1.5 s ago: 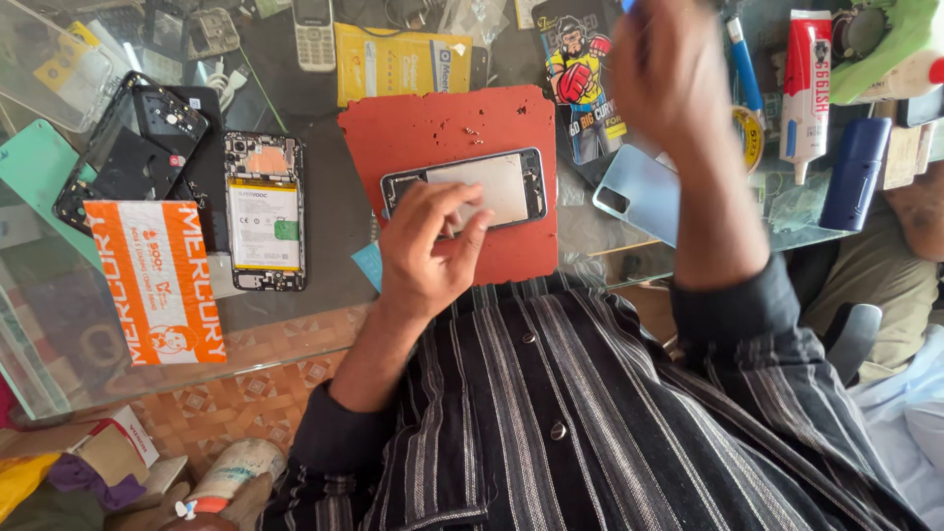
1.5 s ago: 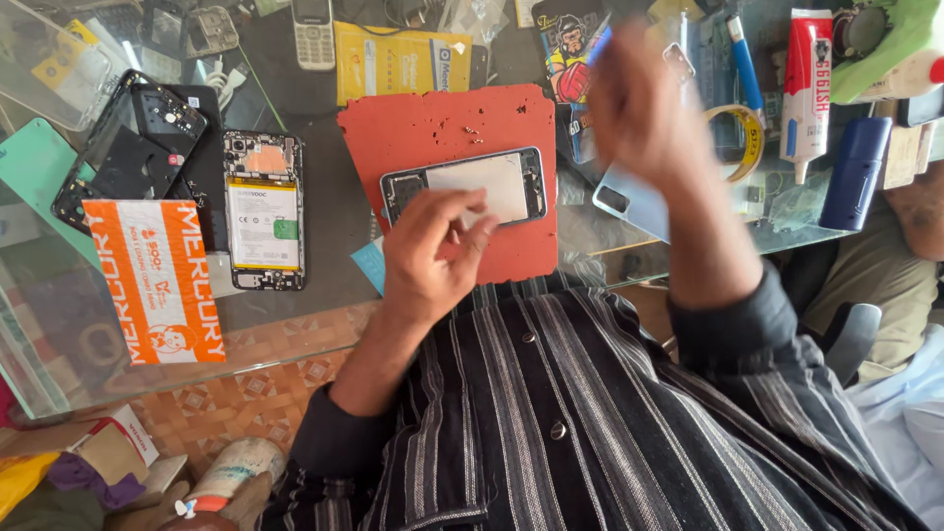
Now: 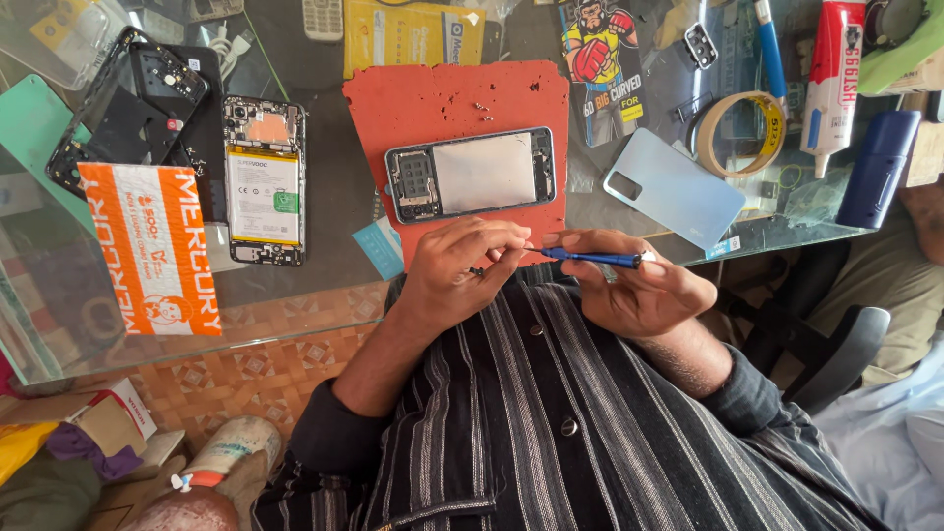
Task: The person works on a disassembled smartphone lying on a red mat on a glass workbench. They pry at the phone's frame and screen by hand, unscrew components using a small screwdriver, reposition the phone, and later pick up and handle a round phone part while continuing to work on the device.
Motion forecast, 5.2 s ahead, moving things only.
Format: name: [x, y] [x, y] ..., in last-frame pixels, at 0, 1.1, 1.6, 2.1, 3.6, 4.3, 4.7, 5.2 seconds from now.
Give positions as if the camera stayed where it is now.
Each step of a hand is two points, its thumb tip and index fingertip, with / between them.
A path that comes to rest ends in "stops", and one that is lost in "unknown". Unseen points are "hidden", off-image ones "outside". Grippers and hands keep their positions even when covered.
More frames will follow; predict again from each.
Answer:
small blue screwdriver: [590, 257] [572, 207] [571, 209] [557, 204] [684, 172] [648, 245] [612, 260] [614, 256]
left hand: [523, 247]/[515, 239] [510, 209]/[531, 198] [523, 216]/[534, 196] [519, 211]/[519, 184] [535, 231]/[550, 202] [534, 243]/[531, 235] [534, 239]/[492, 223] [555, 242]/[525, 217]
right hand: [577, 259]/[641, 268] [568, 209]/[591, 212] [564, 209]/[599, 206] [541, 217]/[587, 207] [636, 171]/[737, 168] [613, 233]/[708, 250] [581, 258]/[664, 277] [584, 254]/[661, 271]

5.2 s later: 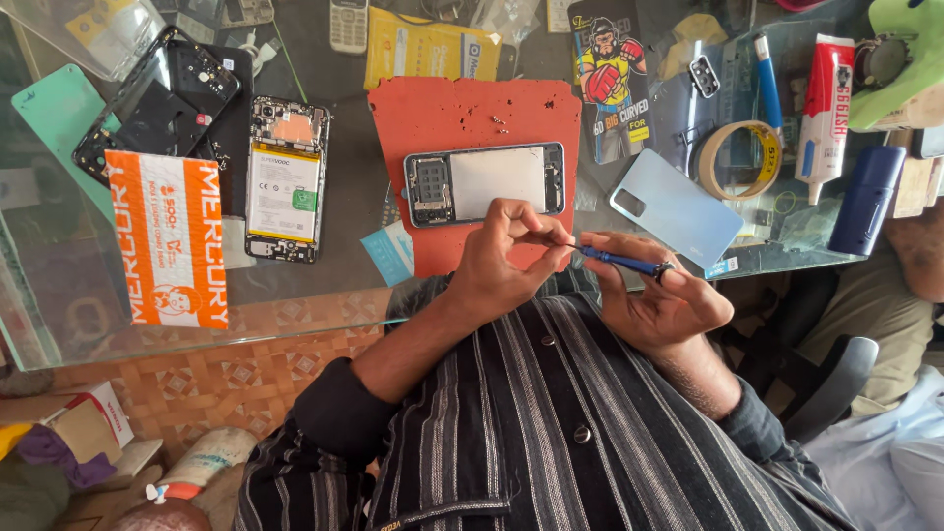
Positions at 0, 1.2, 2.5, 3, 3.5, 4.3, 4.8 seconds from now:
small blue screwdriver: [619, 260] [586, 140] [577, 141] [572, 138] [566, 141] [573, 138] [730, 118]
left hand: [561, 250]/[533, 224] [514, 189]/[529, 107] [414, 155]/[432, 140] [364, 144]/[382, 128] [370, 145]/[388, 133] [366, 148]/[386, 138] [380, 148]/[396, 142]
right hand: [590, 258]/[665, 273] [585, 150]/[619, 139] [552, 142]/[604, 118] [552, 148]/[594, 119] [555, 150]/[587, 122] [550, 141]/[601, 110] [715, 119]/[733, 76]

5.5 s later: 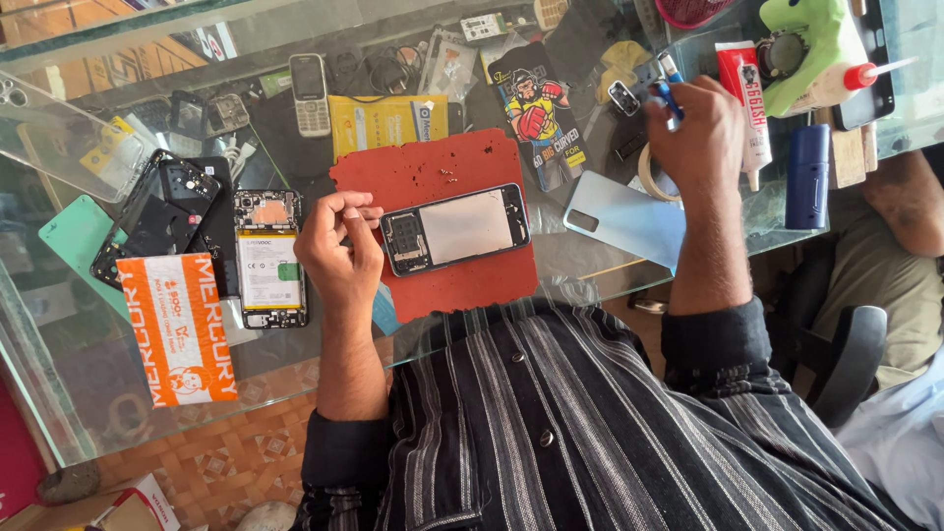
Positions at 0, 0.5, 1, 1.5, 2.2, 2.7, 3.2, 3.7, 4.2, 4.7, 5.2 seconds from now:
small blue screwdriver: [667, 100] [699, 94] [644, 122] [566, 201] [593, 195] [559, 277] [545, 283] [444, 230] [406, 206] [402, 232] [394, 238]
left hand: [349, 207]/[360, 200] [352, 208]/[360, 199] [378, 187]/[376, 179] [430, 169]/[434, 171] [405, 202]/[393, 200] [469, 279]/[421, 273] [479, 282]/[433, 275] [423, 251]/[387, 240] [378, 246]/[357, 224] [383, 264]/[357, 245] [382, 262]/[355, 247]
right hand: [653, 109]/[663, 104] [674, 103]/[677, 96] [629, 141]/[624, 135] [569, 221]/[555, 209] [581, 207]/[584, 188] [541, 288]/[568, 252] [539, 300]/[522, 269] [449, 236]/[459, 225] [419, 209]/[402, 197] [417, 237]/[407, 223] [412, 242]/[397, 231]

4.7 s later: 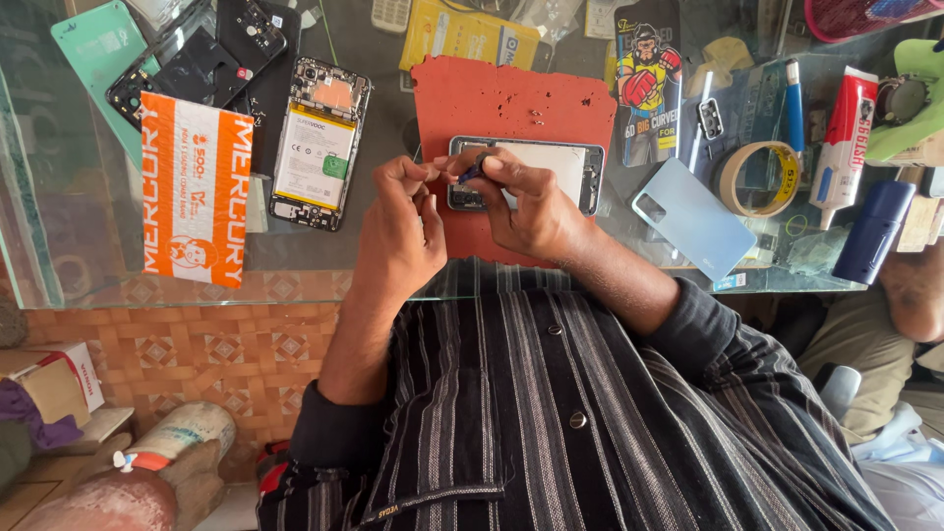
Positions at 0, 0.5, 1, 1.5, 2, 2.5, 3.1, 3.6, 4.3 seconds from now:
small blue screwdriver: [474, 171] [466, 174] [474, 171] [469, 174] [464, 176] [462, 171] [641, 141] [616, 201] [609, 175]
left hand: [434, 198]/[418, 170] [433, 196]/[416, 172] [468, 214]/[420, 167] [465, 213]/[411, 169] [467, 212]/[412, 166] [472, 211]/[410, 167] [423, 210]/[422, 154] [471, 233]/[486, 169] [473, 185]/[432, 110]
right hand: [481, 180]/[490, 163] [475, 185]/[482, 167] [452, 195]/[479, 165] [452, 194]/[474, 165] [453, 193]/[469, 163] [461, 182]/[472, 156] [622, 163]/[654, 104] [572, 238]/[592, 179] [580, 185]/[578, 197]

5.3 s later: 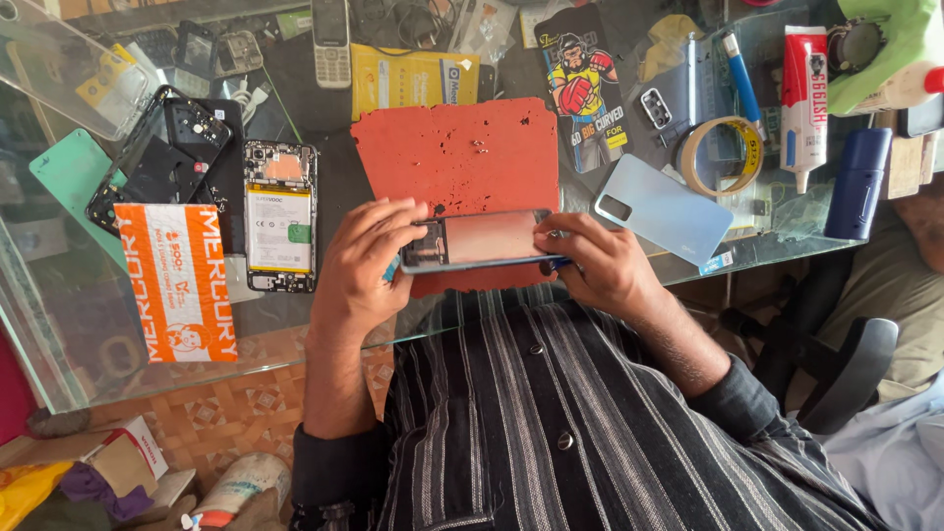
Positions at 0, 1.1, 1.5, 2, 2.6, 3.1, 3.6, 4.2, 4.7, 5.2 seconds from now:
small blue screwdriver: [555, 265] [525, 102] [635, 67] [620, 85] [700, 154] [741, 119] [716, 56] [844, 21] [855, 6] [915, 4]
smartphone frame with screen: [484, 242] [484, 211] [486, 211] [486, 211] [496, 210] [496, 208] [493, 206] [492, 206] [490, 204] [487, 223]
round metal magnet part: [855, 43] [855, 43] [855, 43] [855, 43] [855, 43] [855, 43] [855, 43] hidden hidden [887, 9]
green cloth: [897, 41] [897, 41] [897, 41] [897, 41] [897, 41] [897, 41] [897, 41] hidden hidden [832, 60]
yellow tape roll: [721, 156] [721, 156] [721, 156] [721, 156] [725, 158] hidden hidden [753, 142] stops
red and white glue tube: [804, 100] [804, 100] [804, 100] [804, 100] [804, 100] [842, 102] [822, 92] stops
left hand: [408, 255]/[417, 224] [447, 205]/[428, 173] [417, 162]/[409, 155] [433, 166]/[417, 147] [498, 255]/[485, 187] [496, 252]/[484, 187] [498, 251]/[485, 185] [499, 250]/[484, 183] [492, 253]/[479, 184] [484, 269]/[483, 200]
right hand: [564, 256]/[544, 237] [531, 120]/[530, 105] [628, 74]/[638, 71] [612, 111]/[620, 93] [673, 170]/[708, 164] [715, 123]/[748, 125] [710, 62]/[723, 56] [838, 40]/[865, 19] [821, 21]/outside [854, 8]/outside

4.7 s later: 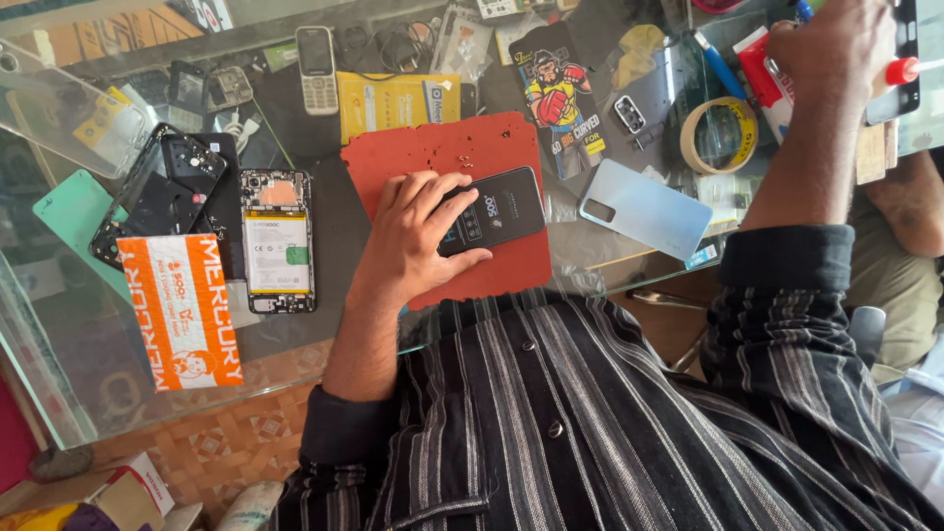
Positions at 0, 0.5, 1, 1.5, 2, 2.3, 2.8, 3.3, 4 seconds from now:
small blue screwdriver: [804, 10] [856, 6] [504, 144] [577, 107] [733, 69] [755, 89] [616, 130] [556, 156] [515, 206]
smartphone frame with screen: [481, 212] [480, 231] [473, 242] stops
round metal magnet part: hidden [831, 12] [510, 156] [490, 148] [478, 153] [422, 165] [407, 166] [423, 162] [419, 162]
green cloth: hidden [787, 60] [585, 84] [534, 87] [661, 102] stops
left hand: [486, 259]/[469, 194] [480, 274]/[475, 209] [409, 190]/[404, 175] [489, 203]/[450, 122] [494, 174]/[470, 101] [446, 192]/[404, 126] [428, 194]/[388, 125] [412, 166]/[406, 160] [415, 187]/[405, 185]
right hand: [774, 25]/outside [802, 13]/outside [499, 168]/[504, 124] [549, 154]/[568, 80] [732, 114]/[743, 77] [732, 104]/[748, 71] [594, 137]/[603, 113] [546, 174]/[547, 149] [509, 253]/[511, 188]

